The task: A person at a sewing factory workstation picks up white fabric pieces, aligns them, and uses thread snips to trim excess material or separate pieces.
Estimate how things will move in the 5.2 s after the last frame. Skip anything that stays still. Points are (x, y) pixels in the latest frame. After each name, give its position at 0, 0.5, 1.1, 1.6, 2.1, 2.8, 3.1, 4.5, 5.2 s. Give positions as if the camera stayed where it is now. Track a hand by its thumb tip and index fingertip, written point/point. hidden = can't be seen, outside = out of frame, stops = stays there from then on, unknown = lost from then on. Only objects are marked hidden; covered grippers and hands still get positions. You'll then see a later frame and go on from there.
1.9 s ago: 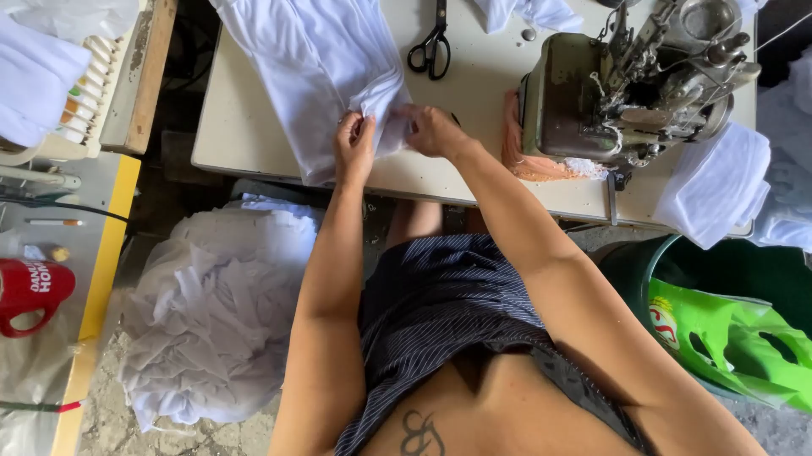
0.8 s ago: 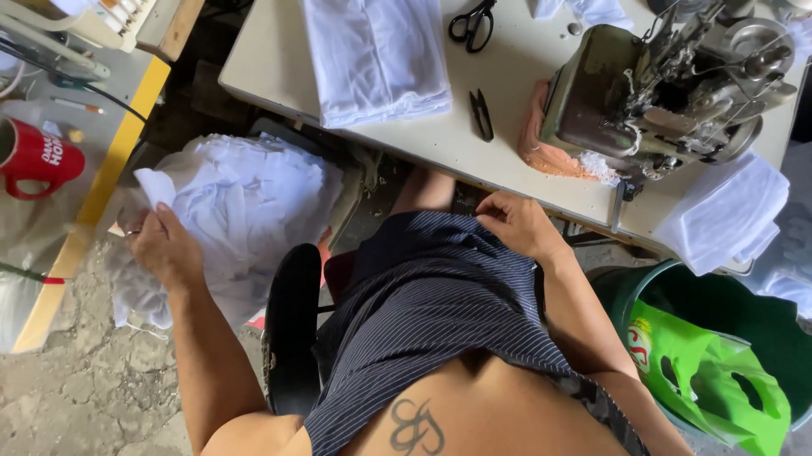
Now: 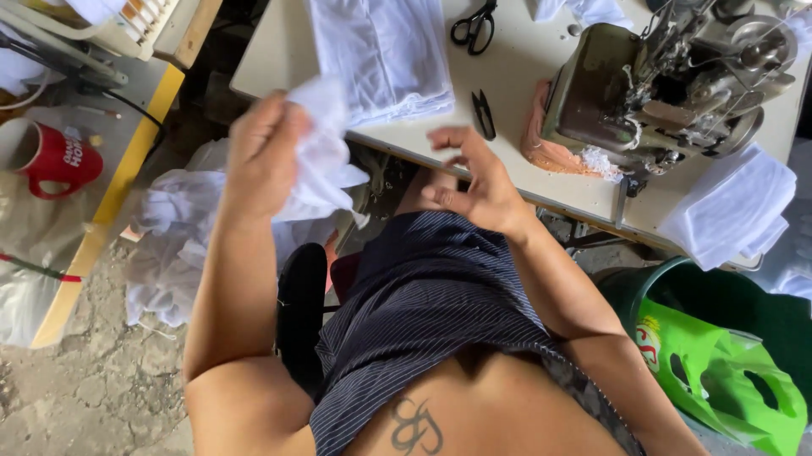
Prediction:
small white fabric pants: (320, 158) (541, 173) (584, 218) (617, 236) (580, 210) (550, 220) (551, 220) (595, 181) (529, 148)
left hand: (303, 109)/(315, 131) (462, 102)/(472, 91) (526, 194)/(516, 185) (681, 157)/(655, 131) (573, 213)/(557, 203) (528, 224)/(520, 212) (530, 229)/(522, 217) (645, 157)/(666, 138) (525, 76)/(527, 65)
right hand: (422, 195)/(433, 140) (545, 128)/(569, 106) (673, 213)/(683, 196) (688, 141)/(683, 139) (637, 116)/(627, 128) (616, 160)/(611, 155) (592, 157)/(630, 155) (551, 203)/(587, 173) (546, 194)/(553, 188)

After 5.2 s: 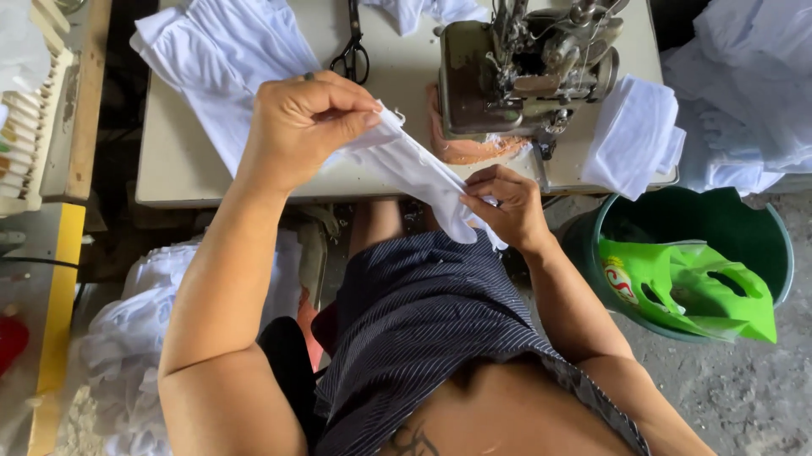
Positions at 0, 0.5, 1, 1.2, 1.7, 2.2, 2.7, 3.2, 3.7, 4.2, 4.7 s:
small white fabric pants: (421, 171) (460, 168) (479, 194) (485, 195) (483, 190) (473, 178) (478, 134) (472, 137) (474, 124) (470, 107) (477, 135)
left hand: (380, 118)/(377, 110) (476, 88)/(483, 81) (495, 129)/(501, 105) (495, 128)/(504, 103) (500, 120)/(502, 112) (504, 125)/(505, 101) (503, 125)/(492, 91) (504, 114)/(481, 40) (487, 202)/(462, 182) (502, 224)/(501, 182) (468, 197)/(458, 208)
right hand: (461, 199)/(464, 192) (476, 225)/(483, 219) (486, 236)/(490, 236) (500, 233)/(503, 232) (495, 219)/(497, 221) (491, 186)/(493, 190) (488, 150)/(491, 153) (496, 174)/(501, 170) (507, 201)/(509, 193) (506, 243)/(495, 223) (522, 219)/(529, 217)

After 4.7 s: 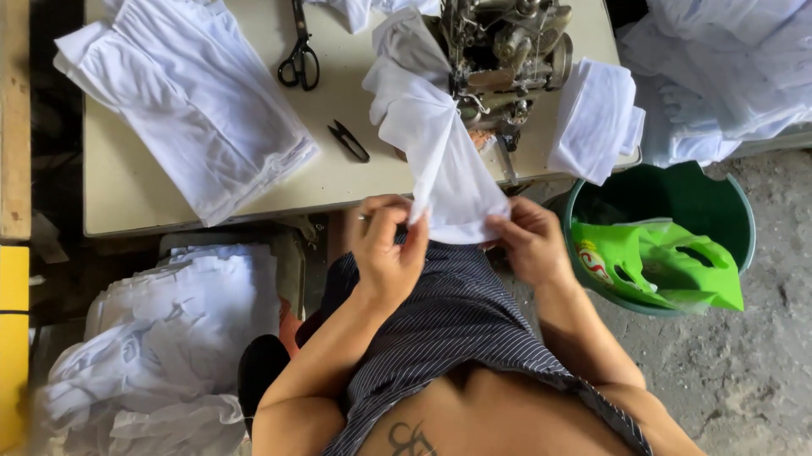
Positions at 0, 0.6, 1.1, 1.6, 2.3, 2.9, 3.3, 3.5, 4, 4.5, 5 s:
small white fabric pants: (429, 139) (435, 136) (429, 133) (436, 112) (432, 135) (413, 73) (419, 96) (417, 86) (408, 51) (353, 77) (448, 195)
left hand: (424, 208)/(415, 221) (510, 232)/(518, 228) (399, 146)/(432, 146) (441, 121)/(437, 104) (455, 122)/(455, 103) (458, 119)/(455, 106) (403, 43)/(412, 14) (408, 10)/(402, 14) outside (312, 33)/outside (427, 247)/(401, 258)
right hand: (486, 219)/(493, 217) (512, 225)/(512, 225) (507, 223)/(514, 206) (476, 225)/(478, 222) (470, 214)/(473, 210) (456, 179)/(467, 175) (454, 152)/(461, 153) (452, 135)/(450, 125) (459, 123)/(452, 97) (466, 134)/(475, 127) (488, 122)/(490, 128)

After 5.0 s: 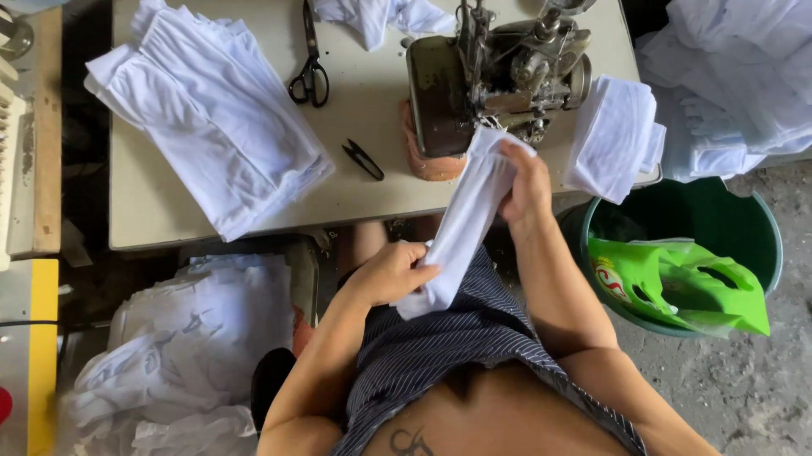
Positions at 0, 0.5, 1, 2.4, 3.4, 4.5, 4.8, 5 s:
small white fabric pants: (464, 218) (436, 204) (402, 243) (381, 350) (217, 157) (201, 137) stops
left hand: (443, 272)/(417, 282) (302, 206)/(295, 198) (371, 199)/(385, 220) outside (113, 158)/(101, 146) (258, 169)/(239, 153) (310, 156)/(303, 152) (303, 156)/(300, 153)
right hand: (506, 143)/(508, 148) (610, 138)/(608, 142) (455, 226)/(450, 183) (590, 407)/(561, 405) (230, 85)/(224, 71) (304, 147)/(306, 127) (329, 133)/(317, 135) (332, 143)/(323, 145)

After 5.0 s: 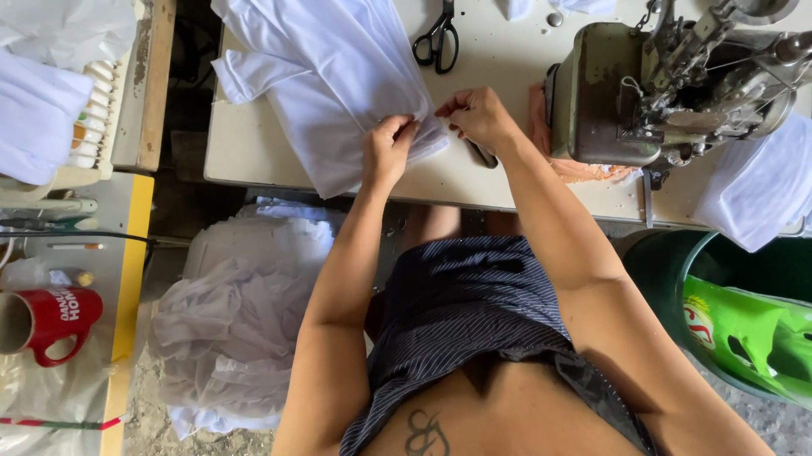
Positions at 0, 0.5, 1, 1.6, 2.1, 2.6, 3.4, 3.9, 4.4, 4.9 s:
left hand: (419, 123)/(415, 119) (416, 134)/(400, 112) (409, 129)/(413, 132) (420, 122)/(420, 119) (418, 126)/(412, 127) (422, 140)/(417, 117) (423, 131)/(421, 132) (417, 130)/(420, 125) stops
right hand: (454, 116)/(443, 116) (442, 121)/(441, 116) (436, 114)/(448, 119) (435, 123)/(448, 126) (426, 112)/(436, 121) (427, 118)/(442, 120) (431, 118)/(440, 124) (441, 133)/(461, 135) (453, 112)/(466, 113) (438, 118)/(446, 118)

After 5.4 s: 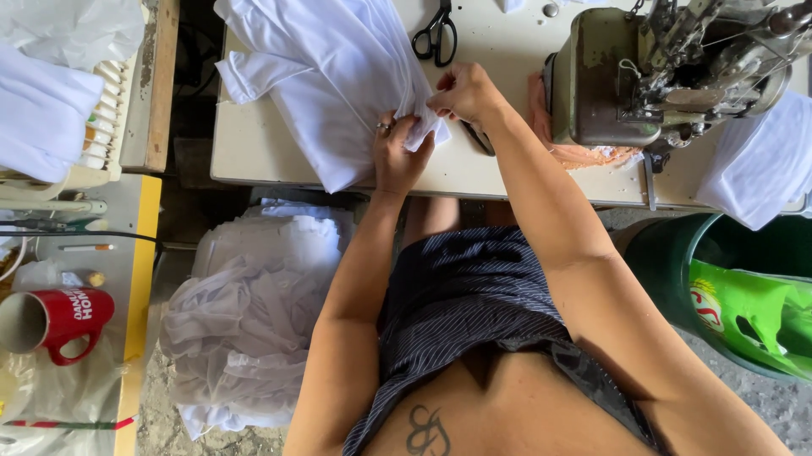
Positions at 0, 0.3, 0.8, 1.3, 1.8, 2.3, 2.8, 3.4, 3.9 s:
left hand: (430, 133)/(418, 122) (400, 119)/(402, 129) (421, 138)/(417, 109) (420, 125)/(415, 115) (424, 126)/(420, 128) (427, 133)/(418, 131) (421, 131)/(417, 131) (430, 131)/(410, 134) (422, 140)/(409, 128)
right hand: (427, 106)/(438, 94) (429, 94)/(437, 88) (429, 113)/(436, 115) (440, 129)/(449, 113) (429, 116)/(437, 103) (436, 117)/(440, 126) (437, 128)/(445, 130) (428, 117)/(434, 104) (421, 119)/(428, 111)

